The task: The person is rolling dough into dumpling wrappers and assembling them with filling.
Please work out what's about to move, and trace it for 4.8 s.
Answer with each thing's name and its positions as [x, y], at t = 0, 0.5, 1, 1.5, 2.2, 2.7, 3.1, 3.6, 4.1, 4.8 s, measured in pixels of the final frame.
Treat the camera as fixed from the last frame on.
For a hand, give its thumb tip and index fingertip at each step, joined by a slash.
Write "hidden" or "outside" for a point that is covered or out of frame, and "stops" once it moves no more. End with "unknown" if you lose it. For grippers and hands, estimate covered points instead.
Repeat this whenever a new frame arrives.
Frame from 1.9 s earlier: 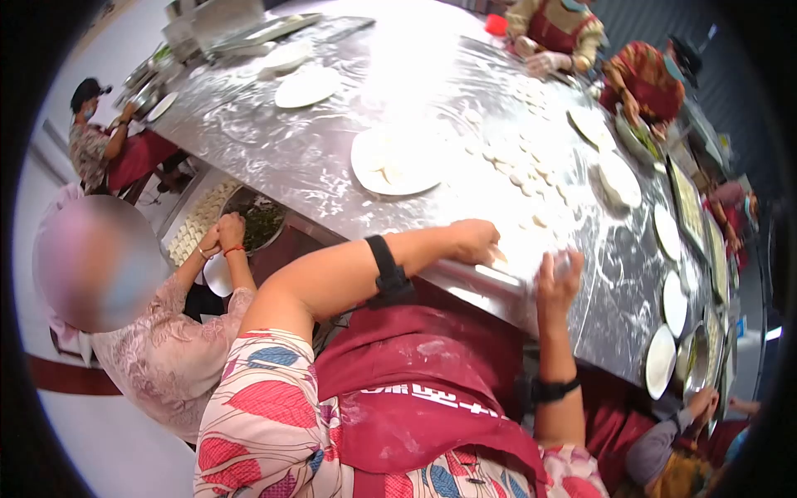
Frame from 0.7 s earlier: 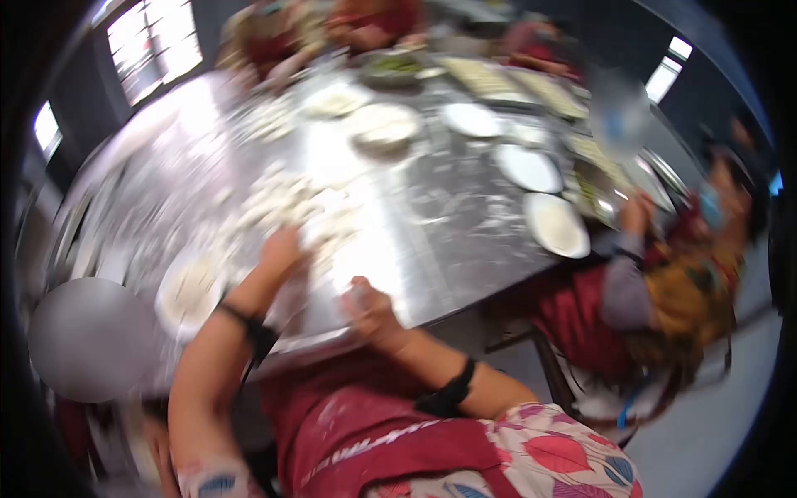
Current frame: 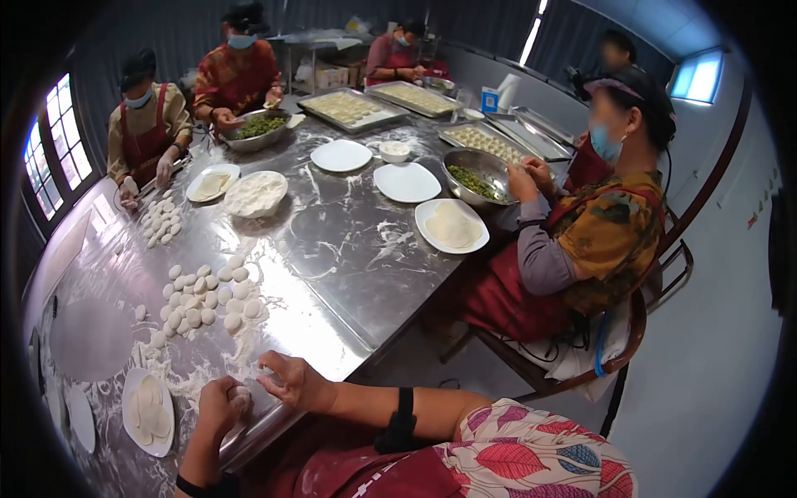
steel rolling pin with handle: [264, 430] [255, 435] [249, 420] [239, 413] [253, 435] [253, 436] [248, 430] [251, 436] [252, 433] [238, 407]
left hand: [240, 398]/[238, 391] [236, 406]/[235, 402] [236, 409]/[233, 410] [233, 406]/[231, 402] [228, 402]/[227, 399] stops
right hand: [263, 378]/[263, 362] [258, 376]/[260, 360] [245, 360]/[246, 345] [234, 353]/[236, 335] [263, 379]/[264, 368] [259, 378]/[261, 368] [244, 365]/[246, 353] [255, 374]/[257, 364] [256, 372]/[259, 362] [225, 341]/[227, 328]

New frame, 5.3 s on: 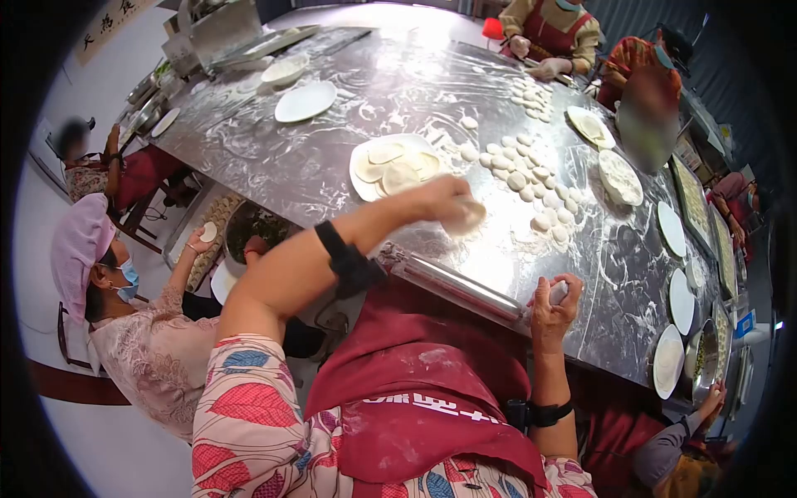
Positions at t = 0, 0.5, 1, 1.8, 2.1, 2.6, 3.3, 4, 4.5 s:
steel rolling pin with handle: [458, 288] [471, 292] [500, 294] [490, 279] [485, 278] [486, 274] [473, 272] [476, 291] [472, 286]
round piece of dough: hidden hidden [540, 214] [481, 259] [475, 253] [482, 258] [481, 257] [501, 254] [494, 264]
left hand: [465, 215]/[468, 208] [503, 191]/[504, 183] [544, 222]/[542, 210] [489, 265]/[487, 260] [483, 256]/[479, 253] [484, 257]/[481, 252] [480, 250]/[480, 245] [497, 245]/[494, 236] [494, 259]/[486, 255]
right hand: [544, 280]/[556, 278] [543, 283]/[557, 281] [543, 282]/[559, 278] [545, 252]/[561, 247] [544, 239]/[559, 234] [545, 244]/[558, 239] [545, 244]/[557, 241] [542, 279]/[557, 276] [542, 274]/[556, 272]

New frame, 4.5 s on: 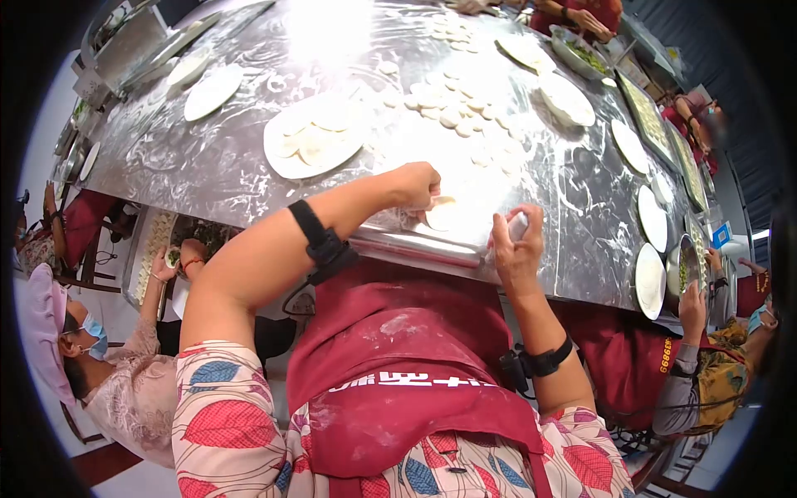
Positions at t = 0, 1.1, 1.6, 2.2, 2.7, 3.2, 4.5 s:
steel rolling pin with handle: [421, 245] [426, 216] [427, 214] [419, 225] [409, 253] [400, 247] [443, 255]
round piece of dough: [442, 213] [441, 205] [436, 217] [433, 201] [412, 201] [304, 129] hidden
left hand: [440, 208]/[430, 205] [437, 199]/[437, 197] [437, 197]/[438, 192] [426, 195]/[424, 194] [410, 195]/[414, 183] [311, 98]/[299, 102] [435, 212]/[433, 203]
right hand: [497, 217]/[513, 212] [488, 164]/[503, 160] [485, 160]/[501, 155] [490, 174]/[506, 168] [498, 231]/[514, 226] [496, 233]/[512, 228] [496, 225]/[513, 218]

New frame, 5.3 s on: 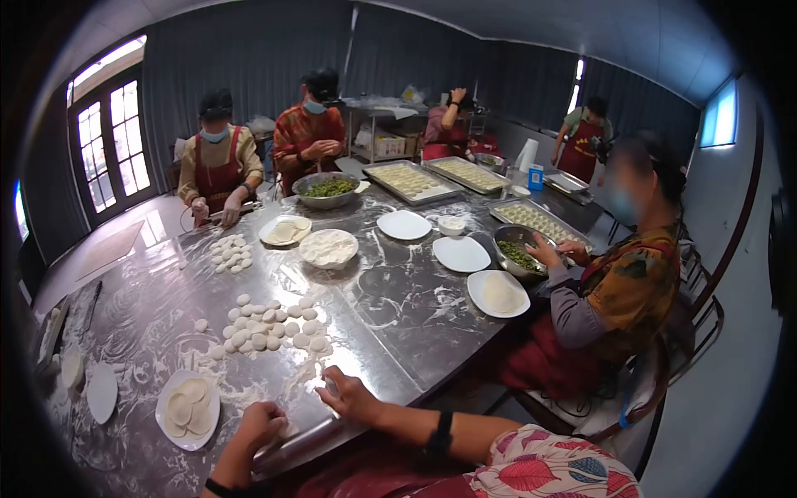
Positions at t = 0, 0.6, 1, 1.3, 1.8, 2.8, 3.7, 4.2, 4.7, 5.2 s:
steel rolling pin with handle: [296, 442] [299, 425] [298, 424] [301, 447] [305, 447] [307, 444] [316, 435] [320, 433] [312, 427] [304, 444]
round piece of dough: [286, 430] [287, 419] [287, 418] [294, 426] [295, 427] [297, 428] [301, 428] [303, 425] [294, 422] [293, 422]
right hand: [318, 390]/[323, 375] [303, 372]/[307, 357] [306, 375]/[310, 362] [322, 394]/[326, 378] [324, 396]/[328, 380] [327, 399]/[331, 383] [327, 401]/[329, 384] [326, 398]/[329, 384] [318, 391]/[321, 376] [340, 411]/[334, 404]

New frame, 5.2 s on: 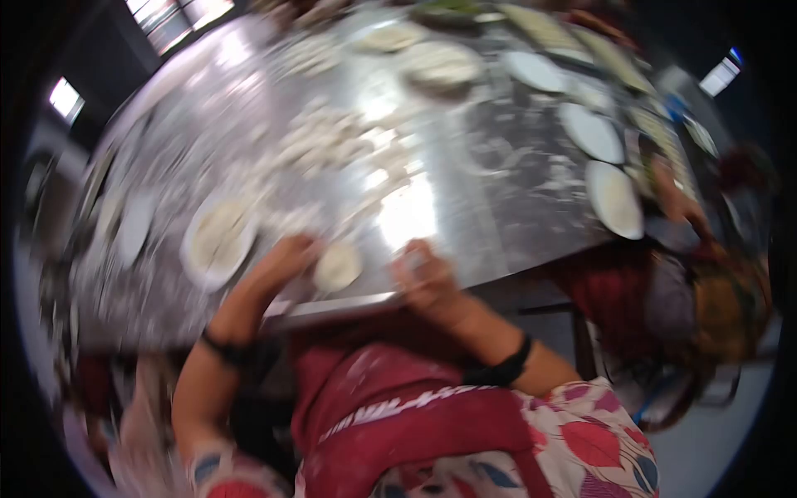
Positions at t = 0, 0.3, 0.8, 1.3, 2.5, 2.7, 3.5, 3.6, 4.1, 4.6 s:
steel rolling pin with handle: [339, 308] [329, 311] [331, 279] [328, 265] [319, 311] [322, 307] [324, 303] [328, 308] [330, 279] [331, 285]
round piece of dough: [336, 268] [333, 263] [336, 249] [331, 245] hidden hidden hidden hidden hidden hidden
round piece of dough: hidden hidden hidden hidden [267, 165] [284, 157] [301, 172] [325, 215] [342, 254] [340, 253]
left hand: [321, 247]/[320, 258] [323, 247]/[324, 245] [336, 251]/[332, 247] [328, 243]/[327, 242] [260, 170]/[259, 161] [276, 159]/[277, 151] [300, 185]/[295, 175] [322, 230]/[320, 214] [338, 257]/[339, 250] [337, 256]/[338, 248]
right hand: [399, 273]/[394, 263] [393, 263]/[401, 251] [371, 204]/[380, 192] [358, 185]/[366, 169] [391, 259]/[403, 247] [396, 259]/[404, 246] [391, 249]/[400, 237] [390, 251]/[394, 239] [367, 208]/[377, 196] [369, 214]/[380, 201]

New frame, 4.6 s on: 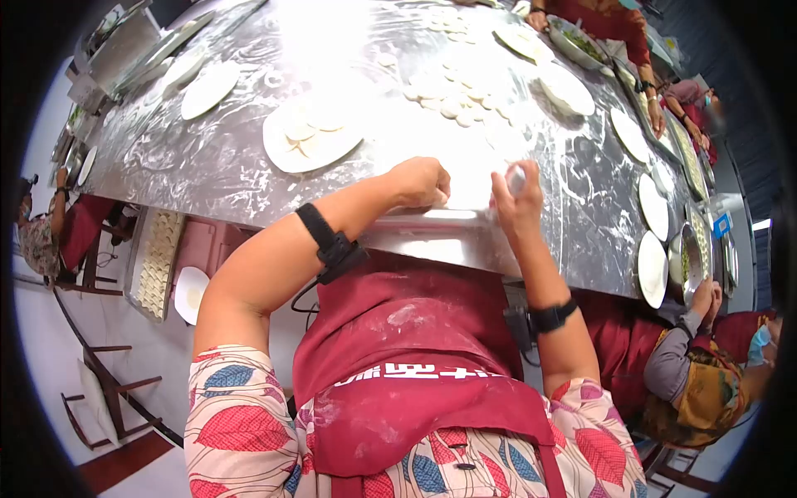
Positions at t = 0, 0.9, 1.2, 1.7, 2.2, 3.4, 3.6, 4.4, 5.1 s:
steel rolling pin with handle: [427, 220] [429, 231] [429, 208] [429, 221] [433, 237] [429, 200] [427, 233] [422, 241] [429, 236]
left hand: [439, 199]/[440, 192] [437, 200]/[436, 194] [441, 194]/[437, 191] [439, 198]/[435, 194] [438, 195]/[435, 191] [438, 193]/[432, 187] [438, 210]/[433, 196] [435, 108]/[452, 98] [462, 114]/[465, 111]
right hand: [496, 175]/[512, 168] [500, 195]/[517, 188] [490, 156]/[507, 151] [497, 174]/[513, 169] [501, 201]/[516, 192] [486, 147]/[500, 138] [502, 193]/[517, 186] [503, 214]/[521, 207] [497, 219]/[505, 217]

